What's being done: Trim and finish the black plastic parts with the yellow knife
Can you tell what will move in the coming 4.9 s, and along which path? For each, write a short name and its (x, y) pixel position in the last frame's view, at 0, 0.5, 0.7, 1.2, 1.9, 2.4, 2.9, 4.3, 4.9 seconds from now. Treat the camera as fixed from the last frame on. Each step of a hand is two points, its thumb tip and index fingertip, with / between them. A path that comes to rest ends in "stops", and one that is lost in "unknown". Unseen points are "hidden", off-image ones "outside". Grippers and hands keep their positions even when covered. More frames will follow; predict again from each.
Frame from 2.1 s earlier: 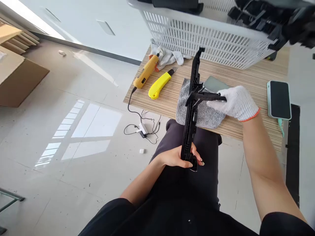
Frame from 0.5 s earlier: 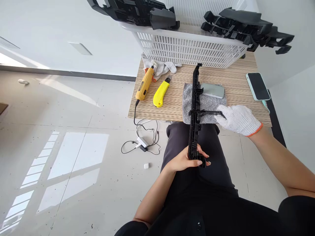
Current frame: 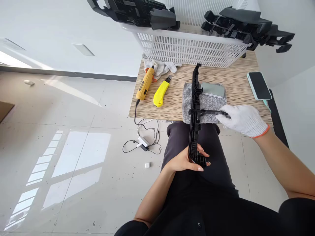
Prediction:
long black plastic part: (195, 115) (195, 112) (195, 110) (195, 108) (195, 107) (195, 109) (195, 109) (196, 109) (196, 111)
black caliper: (211, 123) (214, 133) (212, 137) (209, 136) (208, 137) (216, 135) (214, 123) hidden (236, 95)
left hand: (202, 172)/(202, 153) (204, 170)/(205, 153) (204, 168)/(209, 153) (204, 167)/(208, 155) (205, 167)/(208, 154) (205, 169)/(207, 150) (200, 155)/(201, 150) (201, 156)/(202, 151) (204, 164)/(203, 151)

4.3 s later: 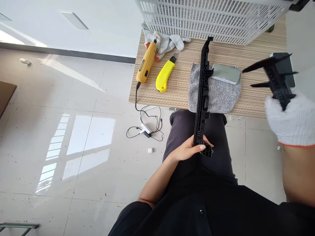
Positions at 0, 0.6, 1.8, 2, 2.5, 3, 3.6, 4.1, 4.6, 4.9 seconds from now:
long black plastic part: (203, 97) (203, 99) (49, 28) hidden outside outside outside outside outside outside
yellow utility knife: (166, 73) (166, 73) (179, 52) (191, 58) (244, 77) (228, 83) (231, 85) (230, 84) (229, 86) (233, 82)
left hand: (205, 147)/(206, 142) (207, 155)/(207, 142) (183, 147)/(181, 134) (204, 124)/(197, 103) (220, 76)/(202, 62) (204, 68)/(199, 66) (176, 73)/(204, 65) (176, 76)/(206, 76) (204, 75)/(210, 77) (204, 76)/(208, 77)

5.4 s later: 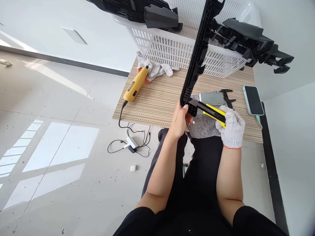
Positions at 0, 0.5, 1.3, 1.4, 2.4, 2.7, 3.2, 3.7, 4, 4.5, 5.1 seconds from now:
long black plastic part: (199, 50) (200, 50) (198, 49) (198, 44) (206, 35) (206, 36) (200, 40) (201, 44) (203, 42) (203, 45) (204, 47)
yellow utility knife: (210, 111) (211, 111) (215, 106) (219, 103) (220, 101) (219, 97) (224, 98) (214, 111) (208, 119) (212, 117) (212, 115)
left hand: (187, 102)/(191, 104) (189, 104)/(192, 104) (190, 106)/(194, 103) (191, 105)/(193, 103) (194, 97)/(191, 100) (197, 101)/(191, 101) (203, 112)/(192, 107) (171, 101)/(178, 95) (164, 102)/(179, 94) stops
right hand: (227, 110)/(221, 108) (226, 110)/(221, 108) (227, 107)/(223, 105) (231, 105)/(224, 103) (224, 111)/(220, 97) (226, 105)/(218, 97) (234, 105)/(231, 98) unknown

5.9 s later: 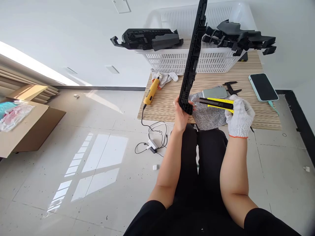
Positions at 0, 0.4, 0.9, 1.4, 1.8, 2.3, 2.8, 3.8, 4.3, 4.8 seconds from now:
long black plastic part: (194, 51) (192, 50) (193, 51) (195, 50) (186, 50) (187, 50) (187, 52) (183, 52) (175, 53) (178, 54)
yellow utility knife: (217, 104) (222, 107) (218, 107) (220, 107) (222, 107) (221, 106) (219, 104) (225, 113) (211, 118) (211, 120)
left hand: (174, 98)/(183, 93) (198, 111)/(181, 90) (199, 109)/(191, 96) (202, 109)/(192, 101) (202, 108)/(192, 101) (203, 108)/(193, 102) (204, 110)/(197, 101) (204, 109)/(195, 102) (199, 107)/(192, 96) (195, 104)/(194, 96)
right hand: (233, 100)/(230, 99) (239, 101)/(235, 100) (233, 99)/(232, 101) (236, 100)/(234, 101) (238, 100)/(236, 103) (240, 99)/(237, 100) (238, 100)/(235, 100) (219, 117)/(219, 100) (205, 117)/(205, 117) (203, 117)/(204, 119)

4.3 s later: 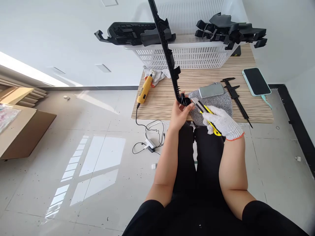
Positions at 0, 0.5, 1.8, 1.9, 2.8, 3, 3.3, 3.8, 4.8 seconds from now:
long black plastic part: (166, 47) (169, 49) (166, 51) (166, 51) (168, 52) (168, 52) (168, 53) (177, 51) (186, 51)
left hand: (194, 103)/(187, 93) (190, 100)/(188, 93) (190, 100)/(190, 95) (190, 100)/(190, 94) (188, 99)/(186, 91) (188, 99)/(186, 91) (188, 99)/(187, 90) (186, 98)/(185, 89) (183, 97)/(188, 95)
right hand: (200, 114)/(200, 113) (198, 114)/(200, 115) (199, 111)/(201, 112) (198, 110)/(200, 112) (198, 112)/(199, 113) (198, 113)/(199, 114) (198, 112)/(199, 113) (198, 113)/(200, 115) (204, 104)/(204, 106)

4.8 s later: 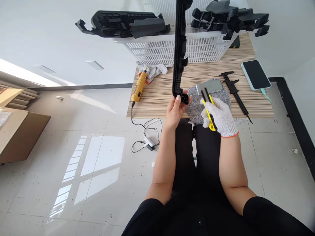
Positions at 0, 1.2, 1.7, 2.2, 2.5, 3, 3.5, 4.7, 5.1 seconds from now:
long black plastic part: (180, 42) (185, 50) (184, 50) (185, 50) (185, 49) (186, 50) (190, 53) (167, 54) (179, 56)
yellow utility knife: (209, 108) (198, 103) (198, 102) (198, 103) (198, 102) (199, 101) (200, 100) stops
left hand: (179, 93)/(185, 91) (158, 91)/(172, 86) (159, 91)/(172, 88) (160, 90)/(172, 88) (159, 91)/(172, 88) (164, 90)/(172, 91) (178, 96)/(179, 97) (169, 92)/(181, 98) (162, 94)/(185, 102)
right hand: (201, 101)/(202, 102) (197, 108)/(195, 99) (197, 108)/(195, 99) (196, 107)/(195, 98) (197, 107)/(196, 97) (197, 106)/(196, 97) (199, 105)/(198, 96) (200, 105)/(199, 97) (198, 105)/(198, 99)

